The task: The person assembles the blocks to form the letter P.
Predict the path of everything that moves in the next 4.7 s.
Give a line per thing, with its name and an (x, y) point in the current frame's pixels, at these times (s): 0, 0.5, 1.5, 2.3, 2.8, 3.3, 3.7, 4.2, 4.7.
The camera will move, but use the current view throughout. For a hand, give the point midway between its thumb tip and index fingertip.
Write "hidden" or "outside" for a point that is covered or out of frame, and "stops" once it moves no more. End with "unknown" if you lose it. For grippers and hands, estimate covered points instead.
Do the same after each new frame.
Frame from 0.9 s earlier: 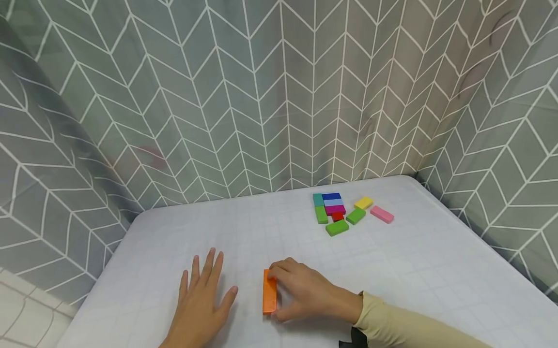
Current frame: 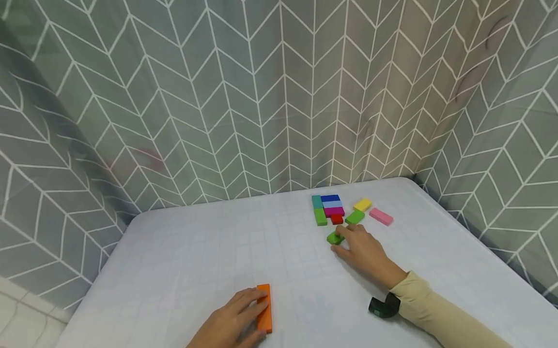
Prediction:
green block: (335, 238) (268, 260) (262, 273) stops
green block: (321, 217) (321, 217) (321, 217) (293, 244) (261, 253) stops
green block: (355, 217) (355, 217) (355, 217) (355, 217) (355, 217) (355, 217) (353, 222) (315, 225) (259, 235)
left hand: (267, 321) (269, 324) (262, 297) (262, 297) (261, 297) (260, 298) (262, 298) stops
right hand: (333, 245) (270, 269) (335, 221) (293, 246) (260, 259) (299, 232) (352, 226) (315, 230) (259, 239)

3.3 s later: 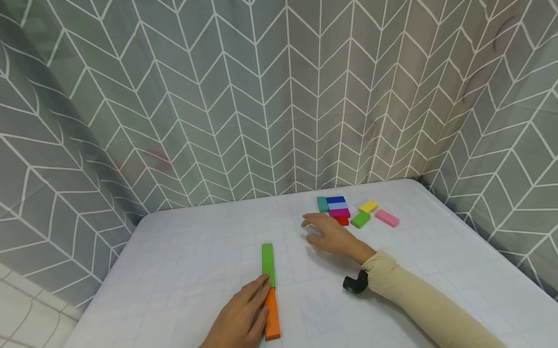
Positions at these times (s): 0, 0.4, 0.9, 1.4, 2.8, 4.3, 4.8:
green block: (361, 219) (359, 223) (321, 226) (266, 236) stops
teal block: (323, 204) (323, 204) (323, 204) (323, 204) (322, 206) (261, 220) (261, 220)
right hand: (305, 234) (357, 228) (321, 231) (265, 240) (321, 206) (302, 209) (333, 205)

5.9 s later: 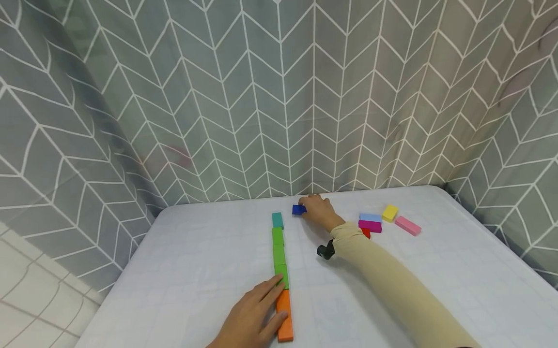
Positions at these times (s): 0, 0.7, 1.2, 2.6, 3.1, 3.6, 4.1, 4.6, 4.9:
dark blue block: (299, 209) (287, 213) stops
light blue block: hidden hidden hidden (356, 210) (319, 208) (307, 209) stops
right hand: (300, 211) (288, 213) (332, 209) (358, 211) (320, 209) (307, 210) (313, 205) (368, 205) (371, 222)

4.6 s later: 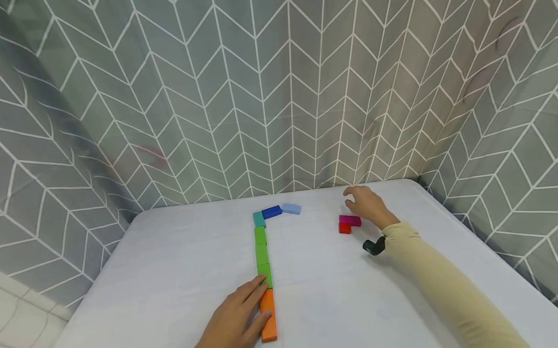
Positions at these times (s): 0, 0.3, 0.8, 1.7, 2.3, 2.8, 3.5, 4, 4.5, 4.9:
magenta block: (350, 220) (350, 220) (349, 220) (308, 216) stops
yellow block: (369, 206) (369, 206) (369, 206) (369, 206) (369, 206) (369, 207) (331, 222) (311, 235) stops
right hand: (347, 200) (350, 217) (349, 223) (307, 218) (344, 205) (369, 208) (331, 226) (312, 238) (307, 231) (306, 230)

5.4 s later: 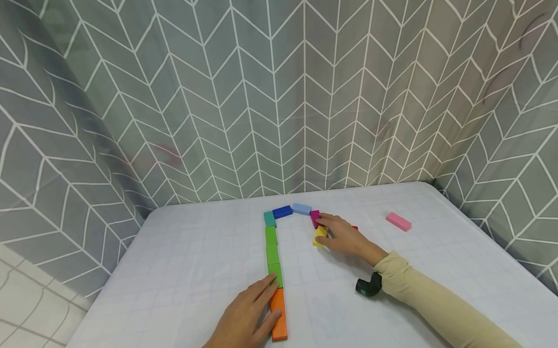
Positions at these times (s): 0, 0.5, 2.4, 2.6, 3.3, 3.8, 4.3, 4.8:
pink block: (398, 221) (398, 221) (390, 223) (350, 232) (299, 251) stops
small red block: (355, 228) (355, 228) (355, 228) (355, 228) (355, 228) (355, 228) (352, 232) (327, 236)
right hand: (316, 231) (322, 236) (390, 224) (348, 233) (295, 252) (296, 251) (349, 232) (325, 240)

